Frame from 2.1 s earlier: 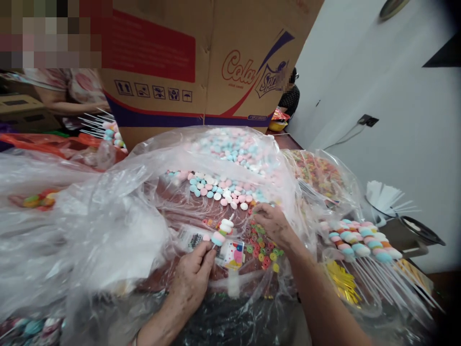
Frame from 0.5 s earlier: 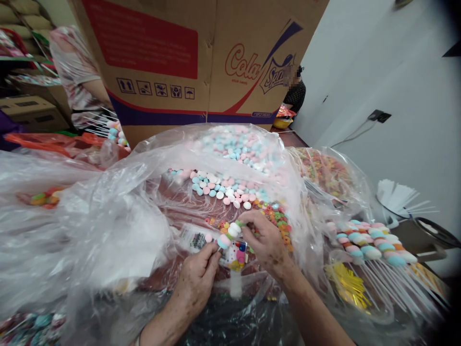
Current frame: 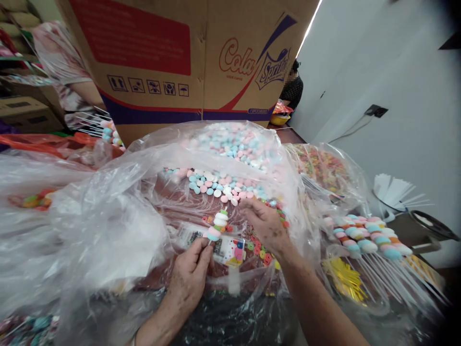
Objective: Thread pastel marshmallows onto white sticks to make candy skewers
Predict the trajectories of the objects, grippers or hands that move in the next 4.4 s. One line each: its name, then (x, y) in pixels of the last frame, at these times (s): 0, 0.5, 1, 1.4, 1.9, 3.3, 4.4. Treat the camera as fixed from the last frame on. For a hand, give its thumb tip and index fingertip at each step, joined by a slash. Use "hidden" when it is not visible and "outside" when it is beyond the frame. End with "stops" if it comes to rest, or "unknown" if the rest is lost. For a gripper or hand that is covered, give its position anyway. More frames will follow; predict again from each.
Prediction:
pastel marshmallow skewer: (218, 227) (222, 230) (226, 234) (226, 233) (220, 236) (216, 229) (221, 230)
green gummy ring: (223, 212) (230, 216) (235, 222) (234, 221) hidden hidden hidden
orange gummy ring: hidden (253, 205) (241, 211) (238, 219) hidden hidden hidden
right hand: (246, 209)/(239, 207) (253, 208)/(251, 210) (243, 214)/(237, 211) (243, 219)/(233, 218) (234, 230)/(219, 224) (234, 204)/(231, 204) (235, 207)/(235, 202)

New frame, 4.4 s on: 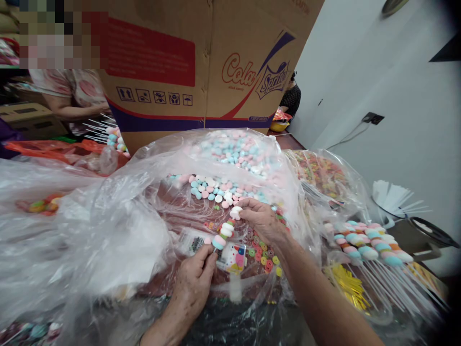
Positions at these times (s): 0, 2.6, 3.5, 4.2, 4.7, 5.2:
pastel marshmallow skewer: (223, 235) (379, 238) hidden hidden hidden hidden
small pink marshmallow: (207, 240) hidden hidden (214, 227) (212, 223) (212, 223)
left hand: (215, 254)/(214, 268) (223, 259)/(223, 254) (208, 244)/(210, 246) (210, 224)/(215, 230) (217, 253)/(216, 252) (217, 255)/(214, 257)
right hand: (237, 213)/(237, 208) (375, 245)/(369, 245) (272, 279)/(262, 266) (274, 280)/(264, 267) (274, 279)/(262, 267) (237, 231)/(226, 224)

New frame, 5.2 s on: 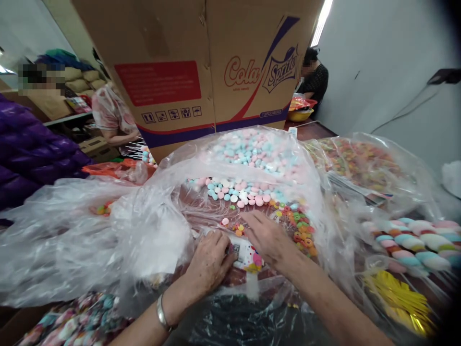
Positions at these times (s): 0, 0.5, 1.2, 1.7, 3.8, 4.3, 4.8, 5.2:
small pink marshmallow: (225, 221) (232, 213) (239, 203) hidden hidden hidden hidden hidden
small bunch of orange gummy rings: (238, 230) hidden hidden (256, 201) hidden hidden hidden hidden
clear plastic bag of gummies: (72, 235) (72, 235) (72, 235) (72, 235) (101, 238) (89, 239) (89, 229) (89, 229)
right hand: (248, 227)/(238, 221) (227, 228)/(227, 227) (239, 210)/(243, 215) (248, 189)/(250, 196) (127, 179)/(129, 182) (109, 172)/(108, 173) (89, 177)/(89, 184) (249, 219)/(248, 226)

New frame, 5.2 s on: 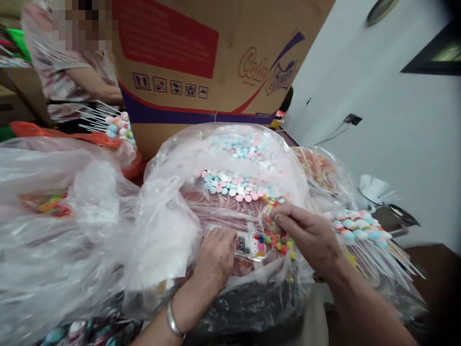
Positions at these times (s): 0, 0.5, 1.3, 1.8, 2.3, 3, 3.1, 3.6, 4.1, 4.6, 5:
pastel marshmallow skewer: hidden hidden hidden hidden hidden (365, 226) (365, 225) (382, 226) (326, 236) (320, 242) (311, 244)
clear printed candy wrapper: (243, 244) (243, 244) (247, 243) (261, 243) (265, 240) (270, 242) (268, 241) (261, 236) (258, 236) (259, 238) (259, 240)
left hand: (231, 238)/(235, 244) (251, 242)/(249, 243) (267, 240)/(264, 242) (283, 244)/(275, 257) (297, 244)/(292, 257) (297, 241)/(294, 248) (293, 240)/(291, 246) (286, 234)/(286, 242) (283, 232)/(281, 241) (282, 235)/(278, 245) (283, 235)/(277, 246)
right hand: (277, 216)/(272, 222) (290, 254)/(282, 257) (287, 245)/(284, 247) (306, 244)/(308, 260) (311, 241)/(315, 256) (384, 247)/(381, 252) (390, 247)/(386, 251) (415, 250)/(402, 247) (374, 246)/(365, 243) (367, 248)/(355, 246) (358, 250)/(343, 252)

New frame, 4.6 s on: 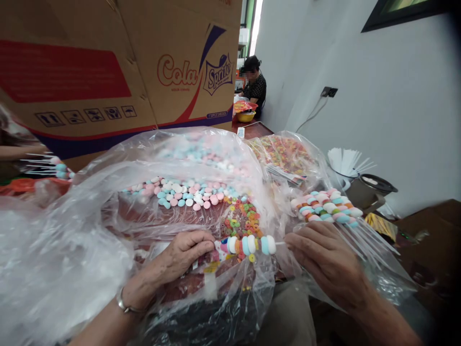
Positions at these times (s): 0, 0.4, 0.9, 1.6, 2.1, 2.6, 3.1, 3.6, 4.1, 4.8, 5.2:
pastel marshmallow skewer: (249, 245) (242, 248) (232, 258) (224, 253) (227, 257) (226, 251) (215, 242) (206, 247) stops
clear printed candy wrapper: (216, 247) (216, 249) (218, 261) (212, 255) (217, 252) (222, 249) (190, 222) (185, 231) (189, 229) (195, 232) (198, 234)
left hand: (213, 244)/(212, 256) (214, 245)/(211, 257) (230, 265)/(228, 269) (221, 270)/(227, 261) unknown
right hand: (294, 242)/(284, 242) (286, 247)/(276, 251) (264, 250)/(262, 259) (260, 248)/(256, 259) (262, 256)/(259, 269) (248, 264)/(251, 284) (239, 265)/(238, 283) (235, 271)/(228, 274) (225, 271)/(223, 287) (219, 282)/(214, 291) (220, 272)/(218, 295)

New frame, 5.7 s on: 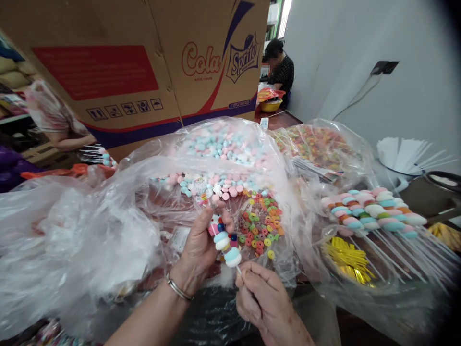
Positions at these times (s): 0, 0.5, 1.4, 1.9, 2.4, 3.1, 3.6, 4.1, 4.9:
pastel marshmallow skewer: (223, 240) (226, 238) (234, 234) (229, 242) (233, 242) (228, 243) (232, 240) (227, 243) (233, 245)
clear printed candy wrapper: (214, 221) (219, 219) (225, 216) (220, 224) (225, 221) (221, 224) (223, 218) (225, 220) (229, 224)
left hand: (213, 205)/(221, 208) (220, 203)/(223, 209) (238, 219)/(238, 226) (228, 201)/(225, 202) (237, 209)/(233, 212) (221, 204)/(222, 205) (234, 209)/(229, 212) unknown
right hand: (240, 268)/(239, 289) (244, 273)/(236, 278) (248, 260)/(246, 278) (243, 268)/(242, 286) (250, 272)/(241, 275) (237, 271)/(236, 291) (250, 273)/(242, 276) (243, 277)/(237, 286) (241, 273)/(237, 288)

